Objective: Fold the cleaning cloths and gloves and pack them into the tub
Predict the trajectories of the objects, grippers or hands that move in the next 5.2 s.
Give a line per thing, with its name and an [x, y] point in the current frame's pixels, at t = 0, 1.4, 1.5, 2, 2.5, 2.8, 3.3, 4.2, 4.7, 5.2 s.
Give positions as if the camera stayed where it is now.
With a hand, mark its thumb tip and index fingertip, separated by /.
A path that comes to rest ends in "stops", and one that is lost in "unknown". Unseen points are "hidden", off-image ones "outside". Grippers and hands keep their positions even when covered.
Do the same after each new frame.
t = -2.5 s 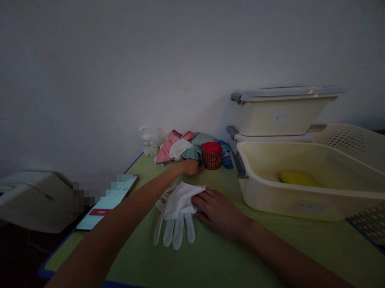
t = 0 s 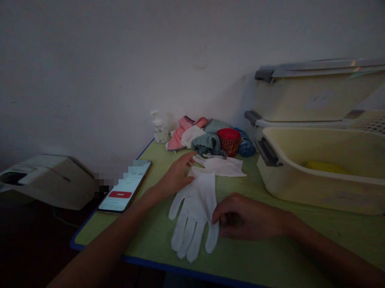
white cotton glove: [197, 210] [212, 236] [210, 221] [209, 205] [213, 208] [211, 208] [211, 206] stops
left hand: [193, 178]/[197, 155] [219, 229]/[223, 216] [204, 188]/[206, 191] [193, 165]/[191, 175] [189, 186]/[183, 186] [190, 191]/[183, 191] [181, 179]/[176, 180] [176, 188]/[171, 188] [185, 202]/[181, 200] [185, 199]/[178, 198]
right hand: [221, 231]/[213, 229] [218, 195]/[204, 186] [218, 197]/[205, 194] [207, 220]/[200, 189] [223, 209]/[210, 197] [223, 220]/[210, 194] [223, 217]/[210, 192] [222, 216]/[211, 191] stops

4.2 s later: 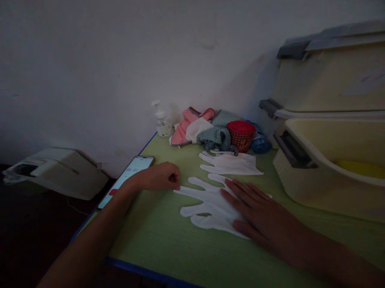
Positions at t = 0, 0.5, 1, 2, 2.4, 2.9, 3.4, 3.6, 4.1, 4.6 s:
white cotton glove: [218, 206] [223, 208] [221, 207] [224, 208] [222, 207] [220, 207] [220, 212] [220, 213] [222, 212] [233, 218]
left hand: [180, 188]/[175, 187] [190, 204]/[186, 201] [191, 200]/[183, 199] [192, 209]/[192, 208] [193, 216]/[191, 215] [184, 217]/[183, 214] [206, 178]/[204, 180] [207, 179]/[206, 181] [200, 176]/[198, 178] [204, 171]/[202, 176]

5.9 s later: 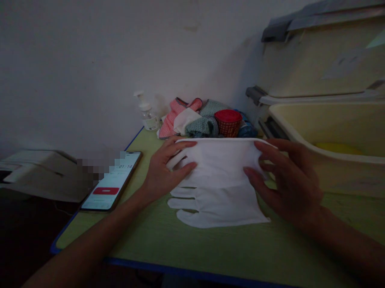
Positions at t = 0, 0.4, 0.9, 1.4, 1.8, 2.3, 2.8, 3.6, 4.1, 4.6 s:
white cotton glove: [218, 162] [216, 159] [215, 160] [214, 163] [212, 163] [214, 208] [214, 202] [220, 166] [218, 188] [220, 195]
left hand: [195, 160]/[195, 145] [193, 157]/[193, 142] [187, 153]/[191, 144] [185, 155]/[188, 149] [185, 153]/[186, 146] [188, 182]/[192, 174] [194, 175]/[196, 175] [181, 149]/[179, 146] [189, 195]/[186, 196] [191, 206]/[190, 212]
right hand: [249, 165]/[251, 141] [244, 164]/[241, 138] [245, 165]/[238, 144] [249, 164]/[238, 159] [244, 167]/[237, 158] [242, 211]/[243, 207] [242, 204]/[246, 211] [251, 169]/[248, 152] [244, 186]/[239, 190] [251, 202]/[245, 197]

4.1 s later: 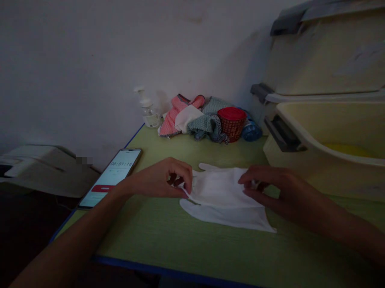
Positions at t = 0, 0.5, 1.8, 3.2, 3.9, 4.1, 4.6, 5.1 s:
white cotton glove: [221, 189] [223, 197] [225, 199] [220, 195] [214, 187] stops
left hand: [190, 196]/[187, 196] [192, 206]/[191, 213] [193, 201]/[191, 211] [210, 201]/[209, 207] [234, 230]/[227, 233] [233, 230]/[226, 234] [233, 237]/[234, 243] [234, 231]/[236, 244]
right hand: [248, 187]/[242, 191] [255, 204]/[248, 198] [268, 208]/[252, 204] [253, 204]/[256, 215] [247, 230]/[248, 244] [250, 232]/[257, 247] [261, 220]/[259, 236] [255, 203]/[255, 212]

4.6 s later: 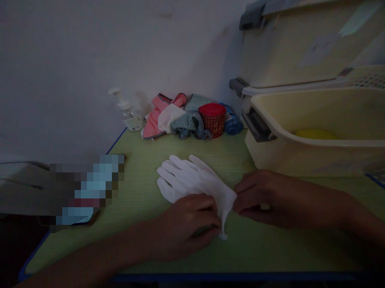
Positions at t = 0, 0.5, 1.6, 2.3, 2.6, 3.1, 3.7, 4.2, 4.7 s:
white cotton glove: [201, 184] [201, 184] [217, 194] [206, 176] stops
left hand: [219, 229]/[220, 235] [219, 223]/[222, 235] [204, 211]/[192, 217] [195, 181]/[199, 163] [194, 178]/[197, 166] [198, 184]/[200, 167] [198, 195]/[199, 191] [196, 196]/[198, 202] [203, 189]/[202, 166]
right hand: [243, 209]/[242, 224] [238, 193]/[239, 202] [257, 247]/[230, 262] [224, 183]/[219, 182] [224, 181]/[223, 188] [229, 193]/[229, 201] [228, 191]/[227, 198] [230, 193]/[231, 202] [233, 203]/[228, 211]

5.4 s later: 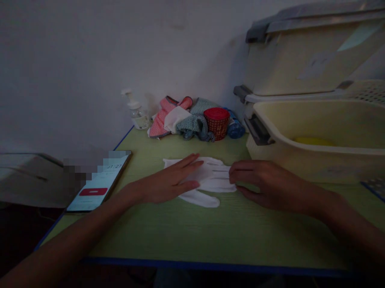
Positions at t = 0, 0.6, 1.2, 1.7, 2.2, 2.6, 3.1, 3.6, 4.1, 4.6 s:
left hand: [199, 184]/[204, 163] [208, 183]/[214, 165] [208, 185]/[214, 165] unknown
right hand: [239, 183]/[232, 187] [238, 188]/[235, 194] [238, 184]/[235, 190] [250, 193]/[253, 203] [243, 197]/[237, 203] [243, 197]/[238, 205] [242, 198]/[234, 203] [242, 198]/[234, 202] [242, 198]/[234, 201] [242, 199]/[229, 200]

